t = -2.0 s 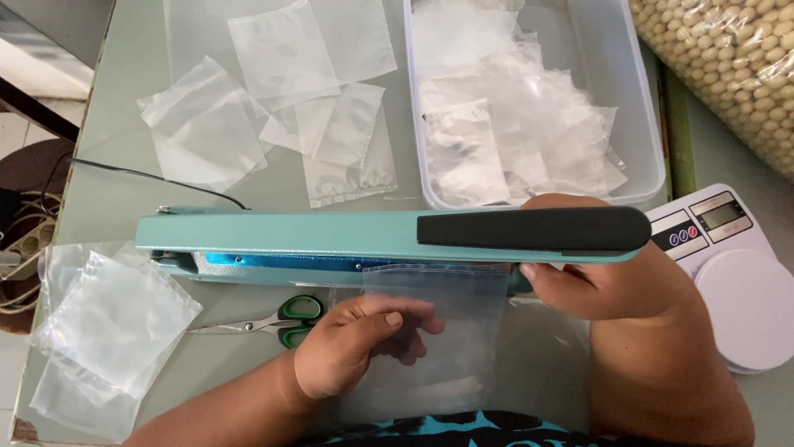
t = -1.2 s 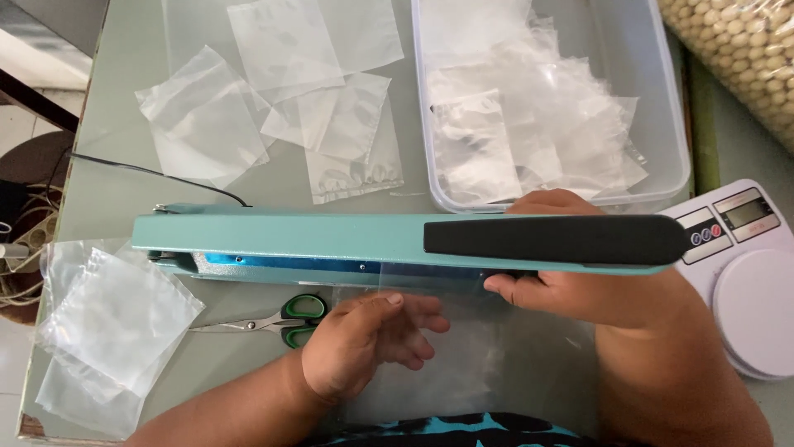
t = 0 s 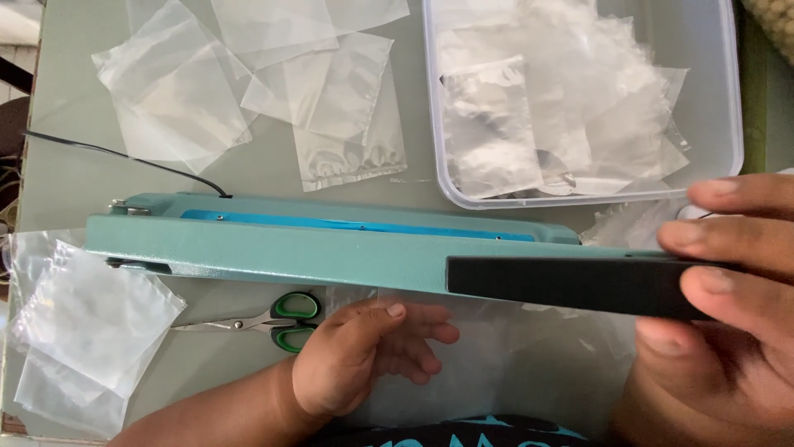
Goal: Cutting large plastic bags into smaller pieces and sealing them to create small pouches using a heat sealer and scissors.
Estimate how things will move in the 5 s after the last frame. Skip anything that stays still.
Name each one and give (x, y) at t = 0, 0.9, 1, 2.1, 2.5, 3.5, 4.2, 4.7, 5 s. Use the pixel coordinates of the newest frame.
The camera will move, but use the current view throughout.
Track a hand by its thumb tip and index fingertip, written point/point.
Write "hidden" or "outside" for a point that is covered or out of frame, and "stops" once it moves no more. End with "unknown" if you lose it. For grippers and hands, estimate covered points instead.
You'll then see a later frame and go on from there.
teal heat sealer with black-grip lever: (391, 258) (370, 247) (370, 246) (356, 243) (356, 244) (355, 245) (354, 245) (373, 257) (399, 264)
left hand: (401, 305)/(445, 315) (399, 306)/(442, 316) (400, 307)/(443, 316) (398, 305)/(438, 311) stops
right hand: (669, 330)/(705, 282) (561, 286)/(573, 237) (542, 290)/(569, 240) (526, 285)/(536, 234) (527, 285)/(534, 238) (528, 285)/(531, 249) (528, 288)/(529, 245) (555, 305)/(564, 250) (608, 329)/(670, 241)

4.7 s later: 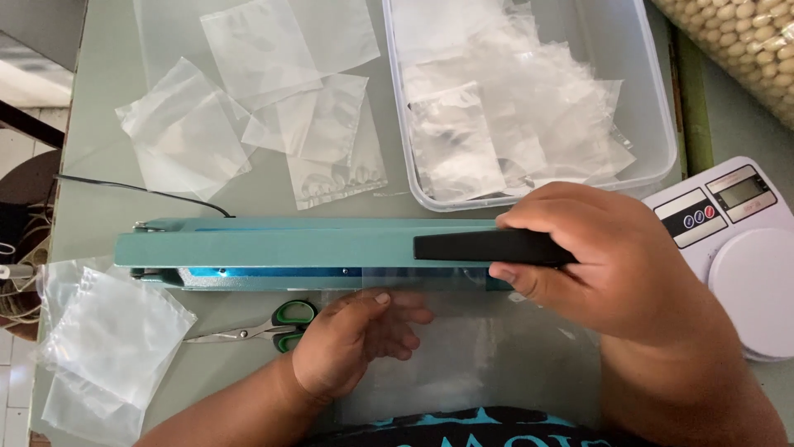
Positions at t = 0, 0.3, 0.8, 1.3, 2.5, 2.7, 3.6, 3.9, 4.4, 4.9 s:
teal heat sealer with black-grip lever: (347, 250) (364, 248) (346, 254) stops
green-handled scissors: (263, 329) (263, 329) (263, 329) (263, 329) (263, 329) (263, 329) (261, 341) (251, 345) (330, 376) outside
large clear plastic bag: (426, 338) (427, 339) (427, 339) (428, 339) (372, 438) (306, 363) (190, 308) (157, 323) (94, 403) (274, 347)
left hand: (384, 296)/(422, 302) (383, 295)/(420, 303) (383, 300)/(422, 305) (385, 300)/(423, 306) (290, 421)/(415, 399) outside/(387, 348) (290, 338)/(310, 327) (273, 363)/(286, 368) (241, 404)/(239, 407) (471, 441)/(450, 386)
right hand: (497, 274)/(504, 230) (537, 287)/(569, 207) (507, 283)/(467, 209) (486, 256)/(477, 241) (486, 354)/(476, 338) (420, 349)/(424, 348) (332, 356)/(327, 352) (299, 357)/(290, 353) (362, 393)/(343, 390) outside/(542, 418)

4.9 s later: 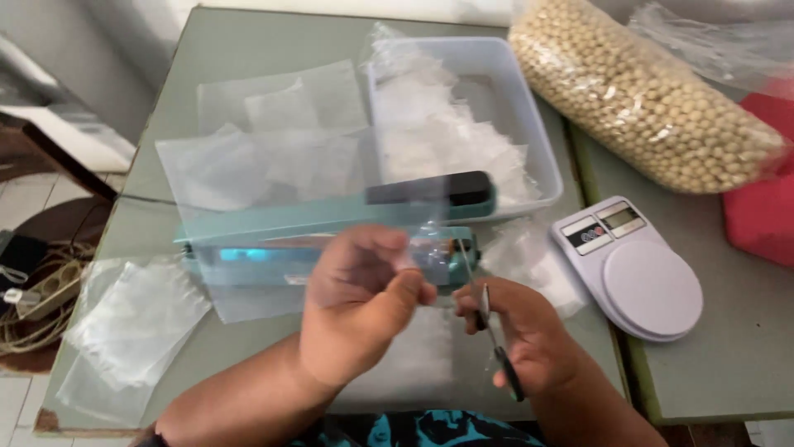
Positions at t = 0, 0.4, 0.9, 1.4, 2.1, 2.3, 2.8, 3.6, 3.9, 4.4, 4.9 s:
green-handled scissors: (491, 333) (557, 293) (526, 276) (524, 282) (521, 279) (522, 278) (533, 283) (545, 274) (543, 273) (541, 271) (549, 266)
large clear plastic bag: (310, 217) (430, 193) (410, 215) (409, 207) (412, 195) (415, 193) (419, 200) (430, 211) (433, 214) (436, 213) (440, 215)
left hand: (412, 279)/(400, 245) (525, 249)/(503, 231) (498, 244)/(480, 232) (499, 250)/(480, 237) (498, 247)/(480, 232) (500, 252)/(482, 227) (513, 253)/(493, 238) (520, 259)/(501, 249) (522, 256)/(506, 254) (523, 260)/(511, 256) (531, 257)/(513, 278)
right hand: (501, 379)/(463, 302) (560, 341)/(507, 271) (532, 335)/(486, 279) (522, 337)/(485, 274) (501, 343)/(487, 271) (501, 343)/(490, 274) (524, 346)/(487, 293) (524, 347)/(492, 271) (520, 343)/(493, 292) (510, 343)/(489, 286) (517, 340)/(502, 304)

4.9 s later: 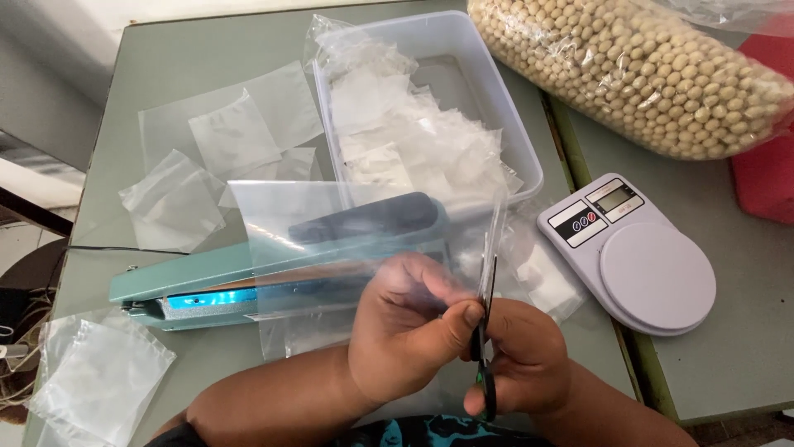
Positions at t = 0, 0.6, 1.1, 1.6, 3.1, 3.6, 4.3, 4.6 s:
green-handled scissors: (484, 338) (494, 343) (535, 311) (477, 408) (408, 378) (419, 388) stops
large clear plastic bag: (366, 263) (383, 269) (365, 254) (310, 185) (323, 249) (447, 264) (407, 376) (379, 351)
left hand: (477, 308)/(462, 330) (477, 318)/(461, 306) (463, 300)/(441, 289) (403, 267)/(436, 222) (421, 285)/(445, 264) (446, 403)/(462, 309) (291, 339)/(327, 300) (353, 345)/(349, 323)
right hand: (472, 408)/(464, 349) (483, 412)/(466, 325) (523, 376)/(499, 282) outside/(437, 376) (442, 388)/(436, 379) (411, 329)/(403, 306) (449, 338)/(454, 346) (428, 311)/(430, 322)

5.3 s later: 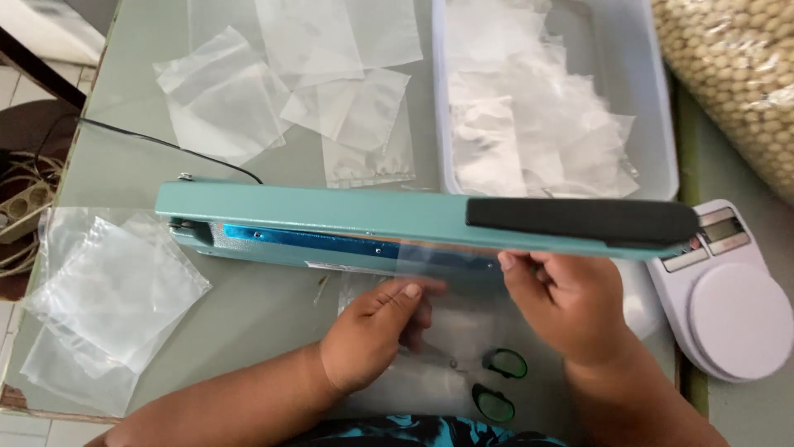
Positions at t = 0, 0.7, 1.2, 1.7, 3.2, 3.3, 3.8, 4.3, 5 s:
teal heat sealer with black-grip lever: (409, 226) (409, 226) (415, 244) (419, 230) (383, 221) (383, 222) (382, 223) (381, 224) (387, 228)
large clear plastic bag: (447, 325) (459, 312) (451, 324) (451, 325) (447, 329) stops
left hand: (412, 286)/(444, 289) (416, 302)/(448, 303) (409, 298)/(445, 303) (410, 295)/(446, 304) (407, 299)/(441, 308) (407, 299)/(442, 308) (408, 303)/(439, 306) (416, 308)/(439, 305) (414, 309)/(439, 306)
right hand: (511, 261)/(515, 264) (507, 286)/(506, 234) (618, 336)/(662, 323) (608, 308)/(657, 272) (527, 265)/(563, 236) (528, 267)/(562, 234) (529, 272)/(558, 233) (529, 270)/(558, 232) (539, 271)/(559, 228)

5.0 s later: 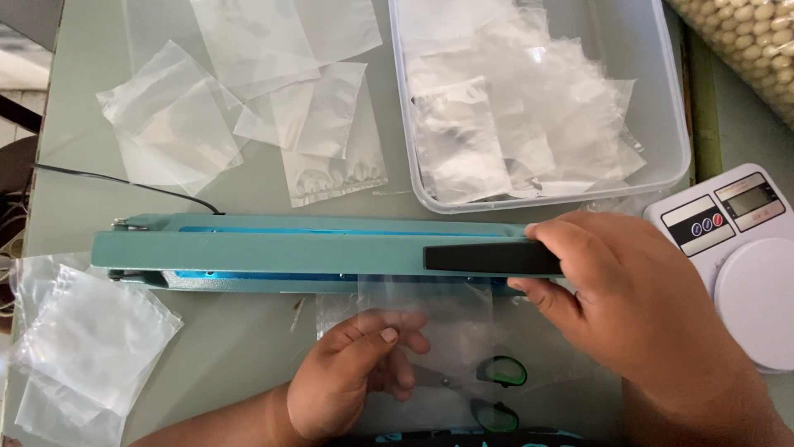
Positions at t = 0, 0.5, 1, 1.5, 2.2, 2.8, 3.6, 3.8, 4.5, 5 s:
teal heat sealer with black-grip lever: (337, 253) (353, 254) (350, 261) stops
green-handled scissors: (465, 386) (465, 386) (465, 386) (465, 386) (465, 386) (465, 386) (465, 391) (456, 367) (515, 405) outside
large clear plastic bag: (427, 350) (427, 351) (429, 352) (431, 353) (442, 377) (359, 409) outside outside (166, 318) outside
left hand: (390, 330)/(421, 320) (391, 331)/(423, 322) (390, 333)/(424, 328) (389, 331)/(426, 335) (391, 376)/(422, 372) outside/(425, 384) outside outside (436, 428)/(441, 430) outside
right hand: (519, 283)/(539, 231) (547, 290)/(606, 247) (519, 287)/(655, 208) (482, 281)/(483, 265) (503, 346)/(486, 293) (489, 364)/(481, 359) (500, 420)/(492, 409) (496, 414)/(473, 392) outside/(539, 432) outside

